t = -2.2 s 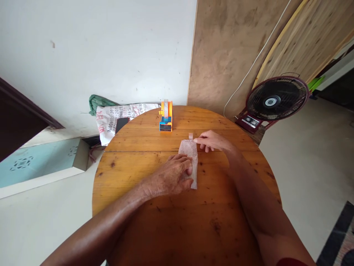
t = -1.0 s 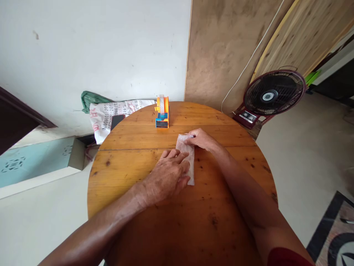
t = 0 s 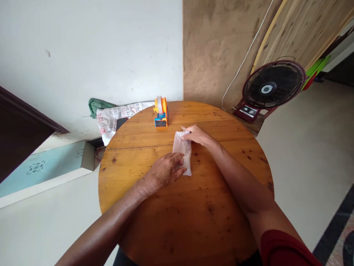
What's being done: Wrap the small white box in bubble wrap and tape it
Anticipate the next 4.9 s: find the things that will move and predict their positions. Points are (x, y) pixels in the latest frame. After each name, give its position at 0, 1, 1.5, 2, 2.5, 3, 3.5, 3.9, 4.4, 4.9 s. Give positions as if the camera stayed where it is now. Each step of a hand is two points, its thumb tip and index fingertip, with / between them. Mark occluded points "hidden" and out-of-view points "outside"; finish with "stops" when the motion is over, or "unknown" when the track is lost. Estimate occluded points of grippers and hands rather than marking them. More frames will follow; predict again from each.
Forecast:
bubble wrap sheet: (183, 151) (183, 153) (181, 159) (181, 163) (178, 165) (181, 167) (181, 173) (179, 169) (180, 170) (180, 167)
strip of clear tape: (184, 129) hidden hidden hidden hidden hidden (184, 184) (184, 186) (184, 186) (187, 176)
left hand: (183, 169)/(184, 163) (183, 169)/(182, 166) (182, 167)/(181, 164) (183, 167)/(180, 163) (178, 166)/(173, 151) (180, 167)/(178, 160) (178, 178)/(180, 168) (169, 183)/(178, 170) (173, 176)/(184, 160) (176, 167)/(184, 156)
right hand: (181, 139)/(186, 139) (180, 144)/(187, 144) (182, 154)/(189, 154) (183, 164)/(188, 165) (182, 170)/(179, 168) (184, 172)/(181, 171) (190, 180)/(179, 174) (191, 183)/(178, 172) (191, 183)/(179, 171) (190, 178)/(180, 164)

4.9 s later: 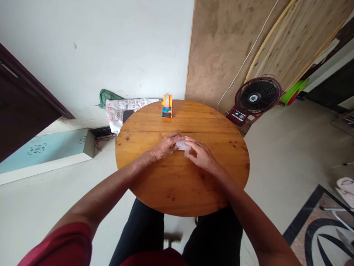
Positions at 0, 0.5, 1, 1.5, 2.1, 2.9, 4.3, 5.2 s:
bubble wrap sheet: (183, 146) (184, 136) (186, 139) (186, 141) (185, 141) (187, 145) (183, 144) (183, 140)
small white box: hidden (183, 141) (186, 143) (186, 145) (186, 145) (187, 148) (184, 145) (184, 140)
left hand: (179, 146)/(186, 139) (184, 134)/(186, 136) (189, 140)/(192, 137) (188, 141)/(192, 137) (188, 141)/(192, 137) (190, 147)/(193, 143) (187, 136)/(191, 139) (184, 132)/(188, 132)
right hand: (189, 154)/(183, 142) (185, 142)/(185, 131) (188, 141)/(187, 135) (188, 143)/(187, 138) (191, 139)/(190, 133) (195, 135)/(193, 137) (189, 142)/(184, 142) (184, 148)/(188, 129)

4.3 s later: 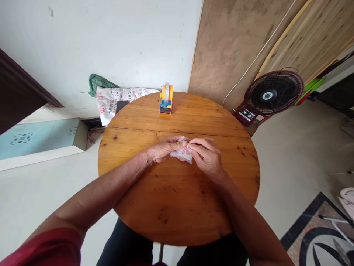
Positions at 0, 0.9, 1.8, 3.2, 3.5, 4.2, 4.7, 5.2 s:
small white box: (184, 152) (184, 147) (183, 146) (185, 144) (184, 144) (181, 148) stops
left hand: (189, 142)/(192, 145) (184, 137)/(190, 136) (187, 145)/(188, 135) (184, 138)/(182, 137) (184, 139)/(181, 138) (185, 143)/(180, 142) (181, 134)/(177, 134) (182, 140)/(180, 135)
right hand: (191, 149)/(184, 148) (183, 157)/(190, 134) (185, 153)/(189, 135) (185, 150)/(192, 133) (185, 150)/(190, 133) (182, 154)/(185, 137) (184, 156)/(185, 135) (185, 156)/(185, 135)

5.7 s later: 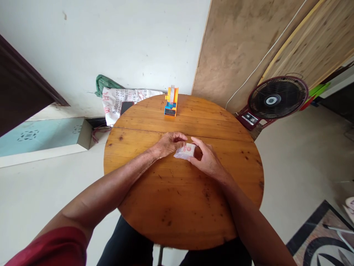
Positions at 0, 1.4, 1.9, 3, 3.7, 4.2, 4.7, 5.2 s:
left hand: (188, 145)/(187, 142) (189, 145)/(185, 142) (185, 141)/(183, 139) (181, 136)/(179, 136) (190, 150)/(189, 142) (193, 151)/(192, 145) (190, 150)/(191, 143) (189, 149)/(191, 142)
right hand: (191, 157)/(191, 138) (192, 156)/(192, 136) (200, 149)/(199, 134) (203, 141)/(201, 144) (193, 151)/(192, 144) (193, 149)/(192, 149) stops

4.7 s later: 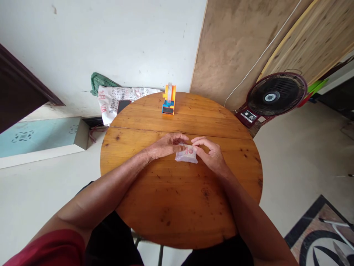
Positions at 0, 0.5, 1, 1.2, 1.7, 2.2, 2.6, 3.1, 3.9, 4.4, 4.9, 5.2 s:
bubble wrap sheet: (186, 154) (187, 153) (188, 153) (188, 153) (193, 151) (191, 152) (190, 156) (183, 150) (193, 148) (190, 145) stops
strip of clear tape: hidden hidden hidden hidden (201, 140) (208, 139) (209, 135) (195, 126) (194, 123) (193, 120) (201, 119) (194, 121)
left hand: (188, 150)/(189, 142) (187, 148)/(189, 141) (191, 152)/(189, 142) (190, 154)/(190, 140) (193, 160)/(193, 132) (192, 153)/(193, 133) (192, 142)/(186, 148) (185, 141)/(185, 140) (188, 144)/(192, 137) (181, 135)/(182, 132) (188, 136)/(185, 132) (184, 138)/(185, 130)
right hand: (194, 148)/(192, 148) (193, 148)/(191, 148) (195, 146)/(194, 149) (196, 145)/(195, 148) (207, 138)/(206, 141) (212, 133)/(211, 136) (216, 130)/(216, 133) (220, 130)/(217, 130) (192, 143)/(193, 141) (204, 138)/(204, 142) (202, 140)/(202, 145) (204, 139)/(205, 143)

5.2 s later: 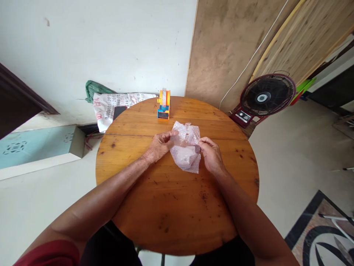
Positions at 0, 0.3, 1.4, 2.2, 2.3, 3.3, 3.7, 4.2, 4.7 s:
bubble wrap sheet: (186, 147) (188, 146) (187, 149) (183, 148) (183, 148) (181, 148) (180, 150) stops
strip of clear tape: (188, 125) (189, 122) (194, 115) (192, 118) (191, 119) (227, 140) (222, 141) stops
left hand: (179, 142)/(180, 134) (178, 136)/(177, 132) (176, 141)/(175, 134) (166, 137)/(164, 127) (166, 137)/(164, 127) (185, 156)/(189, 147) (184, 153)/(189, 149) (183, 147)/(182, 153) (183, 147)/(180, 154)
right hand: (198, 142)/(200, 146) (203, 139)/(205, 142) (211, 134)/(212, 139) (209, 134)/(208, 137) (209, 134)/(208, 137) (203, 140)/(202, 135) (201, 143)/(200, 135) (202, 143)/(203, 132) (203, 142)/(204, 134)

